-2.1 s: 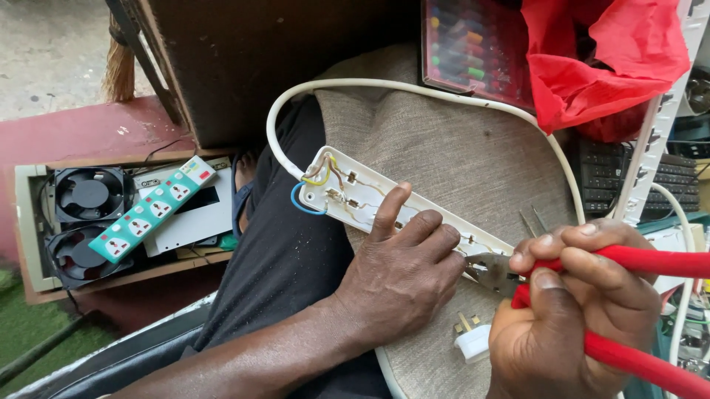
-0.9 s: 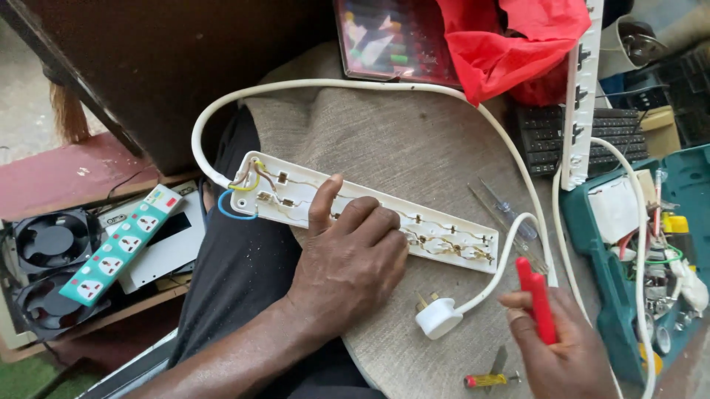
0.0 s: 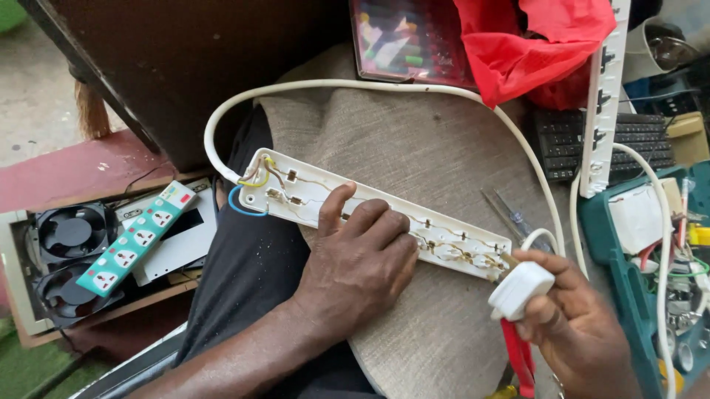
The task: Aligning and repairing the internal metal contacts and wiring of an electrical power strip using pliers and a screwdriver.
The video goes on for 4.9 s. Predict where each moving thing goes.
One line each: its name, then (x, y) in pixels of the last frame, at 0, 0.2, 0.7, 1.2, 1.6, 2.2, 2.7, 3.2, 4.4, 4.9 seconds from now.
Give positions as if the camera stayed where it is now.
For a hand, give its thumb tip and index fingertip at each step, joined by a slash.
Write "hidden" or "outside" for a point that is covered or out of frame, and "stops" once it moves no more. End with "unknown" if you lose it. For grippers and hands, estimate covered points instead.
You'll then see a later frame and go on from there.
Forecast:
red-handled pliers: (521, 364) (521, 364) (521, 364) (521, 364) (521, 364) (521, 364) (521, 364) (521, 364) (622, 276) (523, 238)
white three-pin plug: (520, 289) (511, 360) outside (476, 261) (458, 248) (456, 245) (474, 255) (418, 327) stops
opened white power strip base: (375, 217) (374, 216) (380, 215) (379, 214) (363, 211) (353, 212) (355, 213) (369, 210) (381, 216) (363, 211)
left hand: (412, 234)/(398, 250) (413, 232)/(403, 250) (430, 238)/(419, 244) (418, 232)/(412, 247) (397, 231)/(398, 246) (387, 236)/(395, 246) (388, 232)/(394, 245) (417, 233)/(409, 248) (421, 240)/(418, 245) (414, 233)/(401, 244)
right hand: (535, 299)/(517, 260) (514, 365)/(494, 320) outside (498, 260)/(475, 256) (480, 246)/(456, 236) (473, 241)/(456, 238) (499, 251)/(469, 239) (498, 310)/(490, 290) (681, 297)/outside (500, 241)/(551, 167)

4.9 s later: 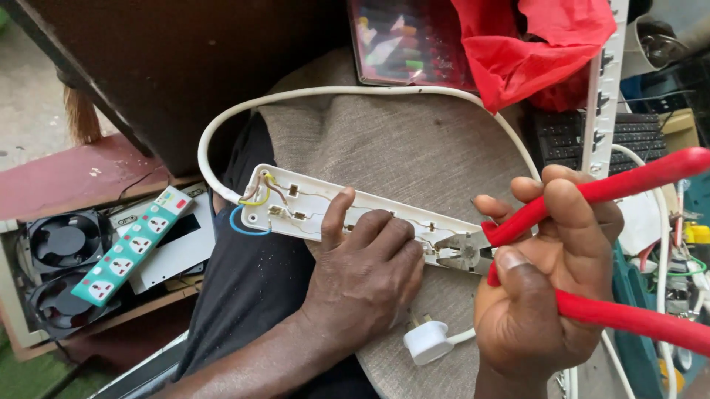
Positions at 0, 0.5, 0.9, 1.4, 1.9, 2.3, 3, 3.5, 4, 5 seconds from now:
red-handled pliers: (532, 253) (504, 248) (488, 247) (477, 246) (471, 254) (466, 255) (462, 255) (472, 255) (473, 258) (489, 259)
left hand: (421, 247)/(408, 258) (416, 246)/(402, 257) (407, 244)/(398, 258) (405, 248)/(397, 259) stops
right hand: (510, 258)/(561, 183) (493, 258)/(539, 190) (479, 249)/(531, 212) (471, 252)/(547, 230) (509, 265)/(532, 192) (505, 264)/(529, 200) (495, 261)/(520, 205) (497, 262)/(534, 197) (500, 265)/(537, 202) (513, 267)/(572, 190)

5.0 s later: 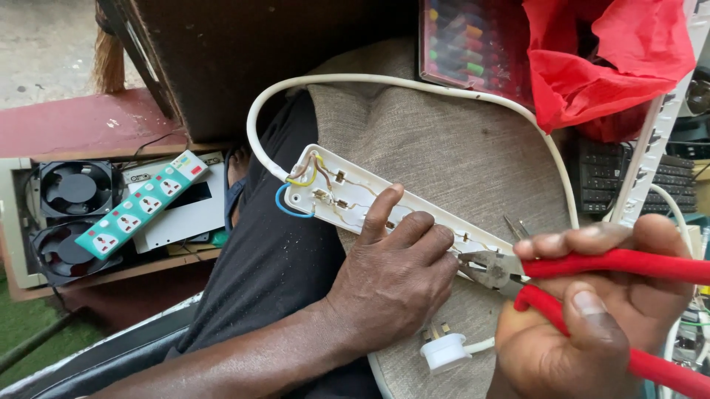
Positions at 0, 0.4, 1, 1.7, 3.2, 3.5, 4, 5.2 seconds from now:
red-handled pliers: (558, 287) (642, 321) (663, 340) (638, 321) (515, 273) (508, 272) stops
opened white power strip base: (403, 225) (417, 225) (452, 242) (429, 236) (409, 223) stops
left hand: (447, 261)/(436, 267) (455, 256)/(441, 266) (433, 253)/(449, 232) (411, 256)/(407, 252) (408, 244)/(399, 242) (406, 242)/(397, 239) (404, 239)/(395, 242) (402, 233)/(394, 238)
right hand: (578, 299)/(654, 229) outside outside (709, 359)/outside (549, 291)/(612, 208) (549, 295)/(594, 216) (537, 278)/(584, 217) (529, 285)/(667, 198)

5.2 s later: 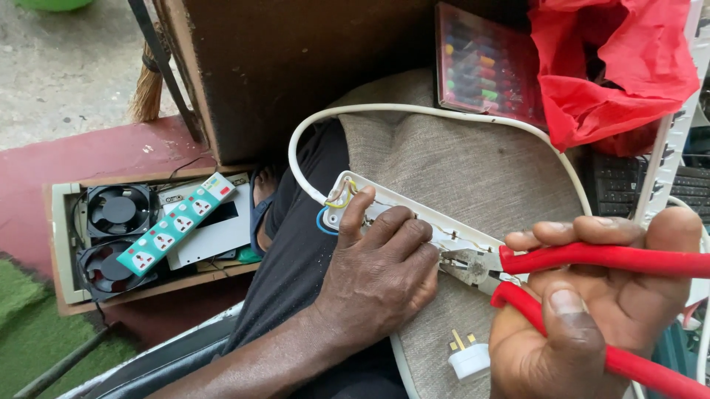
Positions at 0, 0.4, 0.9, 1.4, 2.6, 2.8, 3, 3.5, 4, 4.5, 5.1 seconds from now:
red-handled pliers: (536, 283) (537, 286) (545, 290) (537, 287) (539, 286) (609, 325) (663, 397) (507, 379) stops
white three-pin plug: (469, 360) (469, 360) (469, 360) (469, 360) (469, 360) (469, 360) (469, 360) (469, 360) (467, 382) (519, 293) (509, 288)
opened white power strip base: (436, 238) (436, 238) (441, 237) (442, 237) (439, 235) (442, 238) (452, 247) (465, 251) (463, 253) (449, 246) (438, 241)
left hand: (435, 250)/(427, 255) (433, 250)/(425, 258) (437, 250)/(429, 257) (439, 251)/(429, 257) (436, 248)/(430, 253) (436, 249)/(427, 257) (440, 253)/(433, 261) (454, 261)/(449, 266) (471, 275)/(477, 270) (481, 283)/(467, 278) (478, 281)/(467, 270)
right hand: (557, 296)/(680, 217) (556, 296)/(639, 236) (563, 310)/outside (548, 304)/(707, 244) (546, 297)/(669, 238) (666, 302)/(647, 281) (695, 357)/(674, 334) (516, 369)/(562, 317) outside/(478, 353) (548, 300)/(525, 270) (533, 295)/(517, 265)

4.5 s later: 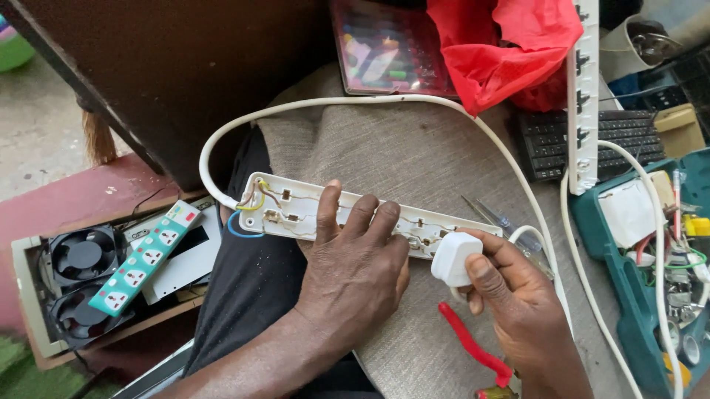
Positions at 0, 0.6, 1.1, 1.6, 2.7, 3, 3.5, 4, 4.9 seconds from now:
opened white power strip base: (372, 225) (362, 222) (355, 222) (356, 220) stops
left hand: (407, 254)/(394, 252) (402, 253)/(391, 244) (386, 243)/(390, 246) (387, 247)/(393, 246) (399, 253)/(397, 240) (402, 251)/(396, 247) (404, 251)/(397, 246) (402, 247)/(398, 245) (406, 252)/(400, 248)
right hand: (475, 258)/(459, 235) (469, 258)/(456, 232) (474, 264)/(467, 238) (475, 254)/(463, 241) (477, 266)/(466, 241) (472, 261)/(463, 237) (467, 256)/(454, 232) (461, 267)/(452, 247) (462, 253)/(448, 238)

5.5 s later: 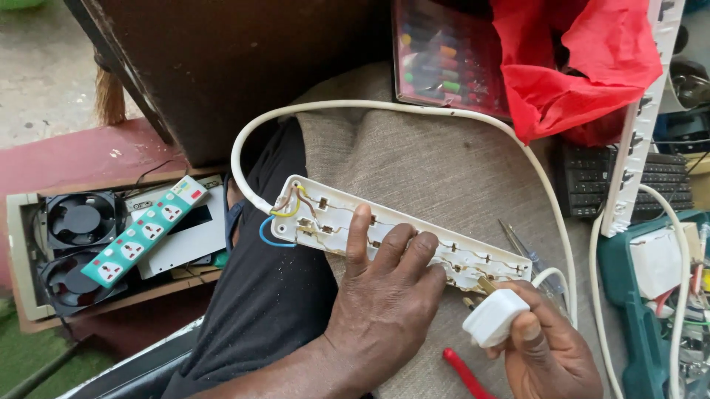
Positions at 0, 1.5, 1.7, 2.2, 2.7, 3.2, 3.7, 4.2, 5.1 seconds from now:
white three-pin plug: (495, 317) hidden (558, 330) (453, 279) (449, 273) stops
opened white power strip base: (399, 241) (421, 247) (425, 246) (418, 246) (409, 240) stops
left hand: (425, 278)/(426, 279) (412, 277)/(416, 238) (406, 276)/(406, 248) (401, 265)/(392, 271) (408, 261)/(396, 258) (411, 261)/(405, 267) (401, 260)/(412, 262) (401, 263)/(411, 267) (405, 261)/(415, 268)

